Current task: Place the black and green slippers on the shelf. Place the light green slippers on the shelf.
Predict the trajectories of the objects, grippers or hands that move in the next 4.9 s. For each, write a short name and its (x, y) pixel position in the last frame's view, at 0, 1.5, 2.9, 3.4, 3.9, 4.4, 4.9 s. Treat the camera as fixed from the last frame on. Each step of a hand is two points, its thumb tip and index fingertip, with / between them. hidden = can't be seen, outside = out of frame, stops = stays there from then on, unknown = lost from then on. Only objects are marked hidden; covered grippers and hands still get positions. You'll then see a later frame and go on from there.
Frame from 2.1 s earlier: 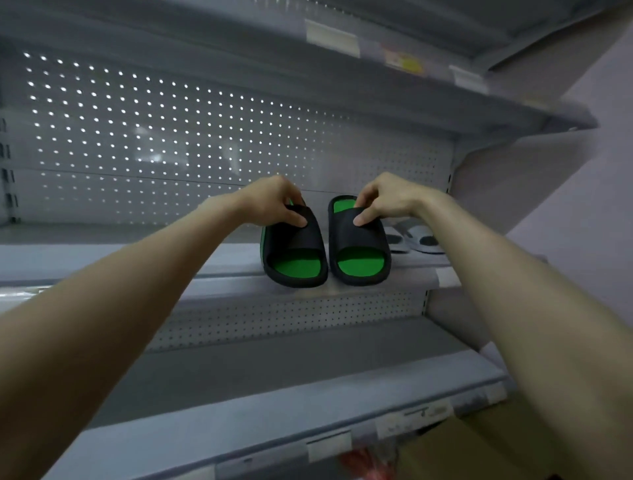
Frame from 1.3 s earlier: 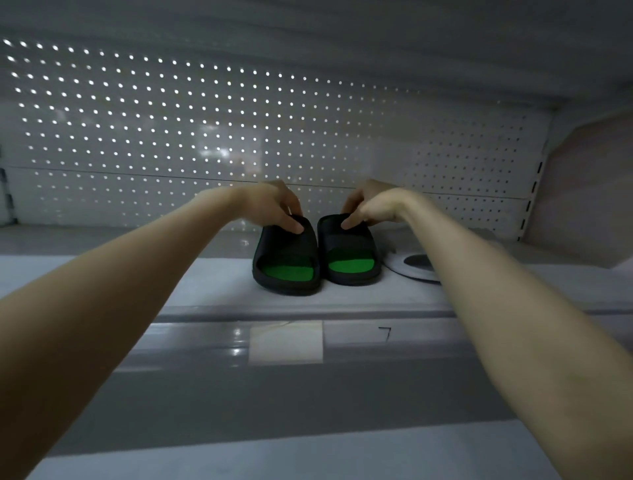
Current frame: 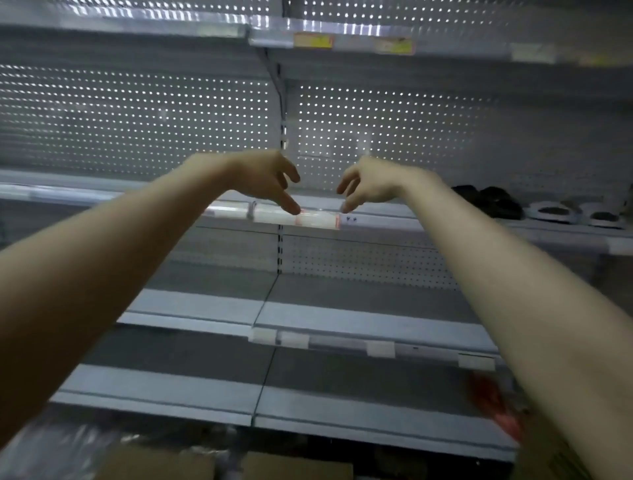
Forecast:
light green ribbed slipper: hidden outside (102, 452) (135, 365) (289, 300) (387, 208) (395, 192)
light green ribbed slipper: hidden outside (143, 453) (189, 381) (351, 313) (436, 213) (438, 191)
left hand: (299, 211)/(299, 183) outside/(91, 476) (104, 452)/(119, 446) (150, 352)/(141, 356) (306, 267)/(306, 272) (399, 179)/(400, 183) (404, 165)/(404, 169)
right hand: (340, 210)/(337, 193) outside/(131, 474) (137, 464)/(143, 462) (182, 371)/(196, 364) (337, 291)/(340, 281) (425, 196)/(424, 191) (428, 173)/(426, 171)

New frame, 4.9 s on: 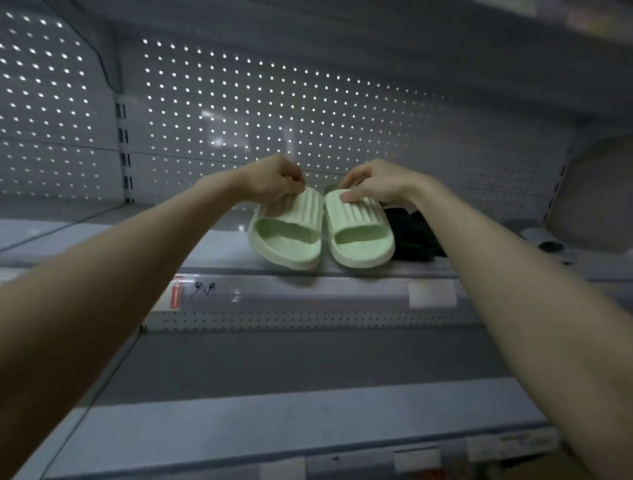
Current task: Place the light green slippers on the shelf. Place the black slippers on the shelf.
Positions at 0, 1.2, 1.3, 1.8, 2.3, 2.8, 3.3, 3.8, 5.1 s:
light green ribbed slipper: (357, 228) (344, 231) stops
left hand: (301, 183)/(303, 188) (302, 200)/(297, 185) (302, 194)/(297, 172) (191, 197)/(206, 140) unknown
right hand: (340, 196)/(338, 191) (329, 195)/(331, 186) (331, 191)/(332, 177) (264, 197)/(271, 158) unknown

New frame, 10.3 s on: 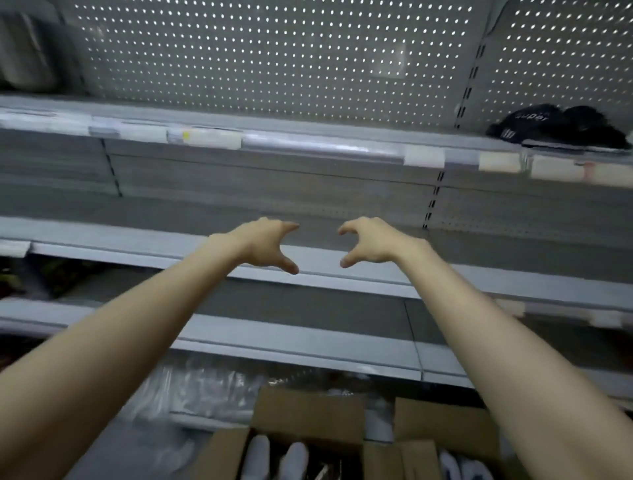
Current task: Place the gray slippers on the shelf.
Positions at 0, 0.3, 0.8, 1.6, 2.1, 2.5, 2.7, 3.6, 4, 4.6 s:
gray slipper with Super lettering: (255, 461) (255, 461) (255, 461) (256, 472) (260, 444) (281, 389) (312, 356) (562, 224) (518, 131) (467, 104)
gray slipper with Super lettering: (293, 464) (293, 464) (293, 464) (287, 476) (303, 449) (332, 409) (381, 374) outside (607, 139) (519, 105)
left hand: (300, 269)/(297, 220) (282, 327)/(281, 287) (266, 429)/(264, 401) outside/(260, 469) (264, 444)/(272, 433) (290, 379)/(294, 376) (325, 343)/(330, 340) (576, 193)/(565, 178) (530, 104)/(526, 94) (477, 76)/(481, 73)
right hand: (339, 261)/(338, 227) (314, 321)/(314, 294) (297, 418)/(298, 397) outside (308, 450)/(304, 453) (332, 390)/(332, 386) (379, 351)/(381, 347) outside (605, 104)/(591, 100) (520, 76)/(512, 73)

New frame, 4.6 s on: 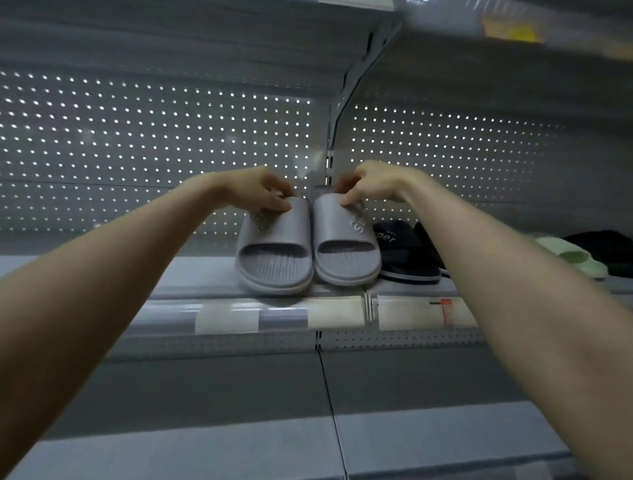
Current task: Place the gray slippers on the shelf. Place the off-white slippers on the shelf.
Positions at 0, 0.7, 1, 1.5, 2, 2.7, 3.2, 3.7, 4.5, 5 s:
gray slipper with Super lettering: (275, 243) (269, 255) stops
gray slipper with Super lettering: (345, 238) (333, 250) stops
left hand: (288, 205)/(297, 200) (278, 220)/(292, 218) (292, 217)/(290, 204) (293, 214)/(285, 166) outside/(134, 380) outside outside outside outside outside
right hand: (342, 202)/(335, 198) (327, 219)/(319, 216) (325, 207)/(318, 197) (329, 209)/(329, 167) (217, 471)/(227, 356) outside outside outside outside outside

